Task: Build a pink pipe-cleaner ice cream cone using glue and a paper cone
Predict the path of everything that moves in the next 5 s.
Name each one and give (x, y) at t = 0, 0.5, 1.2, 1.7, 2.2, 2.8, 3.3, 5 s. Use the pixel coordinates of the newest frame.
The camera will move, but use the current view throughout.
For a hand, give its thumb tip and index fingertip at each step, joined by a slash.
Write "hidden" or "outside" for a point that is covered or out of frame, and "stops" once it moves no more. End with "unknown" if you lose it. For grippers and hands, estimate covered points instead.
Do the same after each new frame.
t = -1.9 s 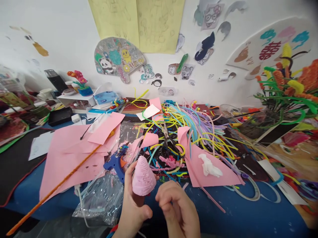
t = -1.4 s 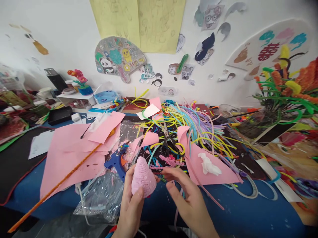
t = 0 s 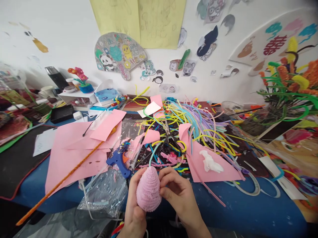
pink pipe-cleaner cone: (149, 190) (147, 190) (131, 191) (82, 196) (18, 227) (108, 184) (114, 189) hidden
blue hot glue gun: (117, 161) (117, 161) (117, 161) (115, 160) (128, 148) (152, 197) (154, 201) (121, 161)
left hand: (134, 206)/(144, 171) (137, 178)/(148, 175) (118, 182)/(120, 189) (84, 195)/(88, 182) (11, 227)/(25, 202) (104, 185)/(109, 168) (112, 190)/(111, 174) unknown
right hand: (159, 188)/(159, 189) (145, 203)/(151, 174) (129, 205)/(135, 179) (115, 169)/(123, 158) (127, 159)/(129, 151) (160, 205)/(141, 211) (157, 212)/(145, 216) (136, 179)/(133, 170)

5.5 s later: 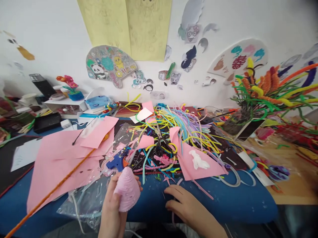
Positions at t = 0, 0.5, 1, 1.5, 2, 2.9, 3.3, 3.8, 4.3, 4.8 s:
pink pipe-cleaner cone: (127, 190) (135, 186) (145, 186) (145, 189) (146, 191) (144, 195) (145, 198) (145, 200) (146, 201) (148, 207)
short pink pipe cleaner: (174, 201) (175, 202) (165, 194) (151, 185) (145, 183) (139, 186) (139, 188) (139, 188) (141, 188) hidden
left hand: (118, 189)/(126, 174) (132, 183)/(135, 172) (141, 180)/(141, 169) (140, 186)/(144, 173) (140, 184)/(145, 174) (140, 188)/(146, 179) (141, 188)/(149, 180) (138, 195)/(148, 178) (141, 194)/(150, 178) (144, 196)/(154, 182)
right hand: (169, 207)/(167, 209) (178, 205)/(172, 212) (167, 182)/(159, 179) (165, 181)/(164, 193) (159, 183)/(156, 186) (163, 186)/(152, 187) (159, 193)/(153, 193) (156, 189)/(152, 192) (156, 189)/(154, 193) (153, 197)/(157, 190)

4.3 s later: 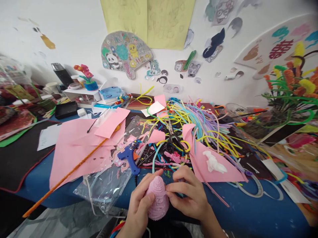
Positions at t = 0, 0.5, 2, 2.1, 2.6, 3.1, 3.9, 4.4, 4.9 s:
pink pipe-cleaner cone: (158, 198) (160, 205) (152, 175) (151, 174) (147, 179) (176, 182) (173, 170) (171, 163) (181, 167)
black-handled scissors: (172, 138) (172, 138) (204, 107) (204, 101) (189, 104) (182, 139) (252, 124) (191, 191) (187, 182)
short pink pipe cleaner: (165, 192) hidden (174, 163) (173, 163) (170, 166) (203, 172) (202, 160) (201, 153) (218, 160)
bent yellow pipe cleaner: (188, 145) (188, 145) (192, 102) (195, 95) (192, 102) (185, 139) (173, 141) stops
left hand: (153, 190)/(161, 175) (156, 193)/(167, 179) (150, 166)/(149, 157) (149, 167)/(148, 158) (144, 169)/(144, 158) (170, 172)/(176, 162) unknown
right hand: (170, 188)/(167, 192) (167, 196)/(170, 189) (202, 112)/(193, 122) (196, 101)/(191, 113) (185, 107)/(188, 114) (174, 143)/(180, 150) (221, 141)/(221, 139) (195, 220)/(193, 206) (182, 208)/(194, 201)

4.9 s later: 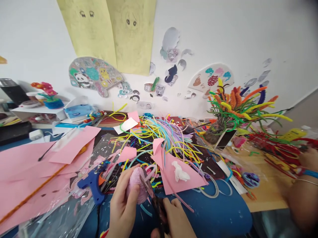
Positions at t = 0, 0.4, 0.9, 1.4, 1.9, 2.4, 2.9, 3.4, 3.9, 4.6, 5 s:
pink pipe-cleaner cone: (138, 185) (136, 185) (139, 185) (138, 186) (135, 186) (133, 183) (137, 187) (138, 191) (142, 198) (143, 203) (140, 195)
black-handled scissors: (154, 200) (153, 195) (154, 198) (153, 201) (152, 201) (156, 175) (152, 166) stops
short pink pipe cleaner: (151, 175) (152, 177) (150, 175) (154, 186) (150, 188) (142, 206) (142, 206) (142, 206) hidden hidden hidden
left hand: (137, 180)/(139, 169) (136, 180)/(139, 169) (138, 180)/(142, 169) (136, 181)/(140, 170) (134, 181)/(136, 169) (130, 178)/(130, 165) (134, 183)/(136, 168) (134, 185)/(138, 173) (138, 189)/(144, 178) (137, 188)/(147, 178) (130, 189)/(140, 175)
right hand: (148, 232)/(161, 219) (153, 216)/(158, 212) (141, 226)/(156, 213) (147, 237)/(155, 218) (137, 228)/(150, 211) (154, 194)/(156, 188) (146, 184)/(143, 188) (144, 186)/(142, 189) (145, 191)/(147, 191) (145, 196)/(151, 192) (144, 214)/(145, 194)

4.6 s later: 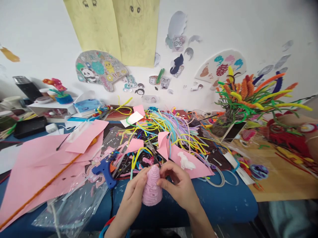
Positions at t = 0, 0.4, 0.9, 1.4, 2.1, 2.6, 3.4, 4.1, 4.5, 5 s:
pink pipe-cleaner cone: (153, 186) (149, 179) (146, 181) (145, 179) (152, 182) (157, 186) (164, 184) (162, 184) (162, 188) (152, 187)
left hand: (146, 173)/(154, 165) (140, 174)/(148, 163) (138, 177)/(144, 165) (135, 184)/(140, 168) (153, 189)/(150, 182) (128, 178)/(133, 169) (135, 181)/(129, 168) (130, 215)/(139, 190) (120, 180)/(120, 183) (155, 185)/(155, 172)
right hand: (154, 180)/(160, 177) (154, 195)/(154, 178) (151, 198)/(148, 175) (150, 184)/(148, 179) (149, 194)/(156, 175) (158, 195)/(160, 174) (168, 188)/(163, 172) (169, 181)/(160, 185) (168, 188)/(155, 176) (151, 194)/(158, 173)

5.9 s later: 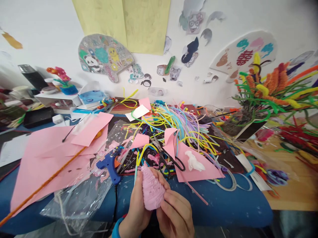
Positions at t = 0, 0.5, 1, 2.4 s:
pink pipe-cleaner cone: (152, 189) (153, 193) (155, 199) (163, 204)
left hand: (143, 167)/(156, 180) (142, 167)/(161, 176) (148, 168)/(153, 190) (157, 198)/(166, 180)
right hand: (162, 205)/(160, 205) (168, 199)/(164, 199) (165, 195)/(168, 205) (165, 198)/(169, 207)

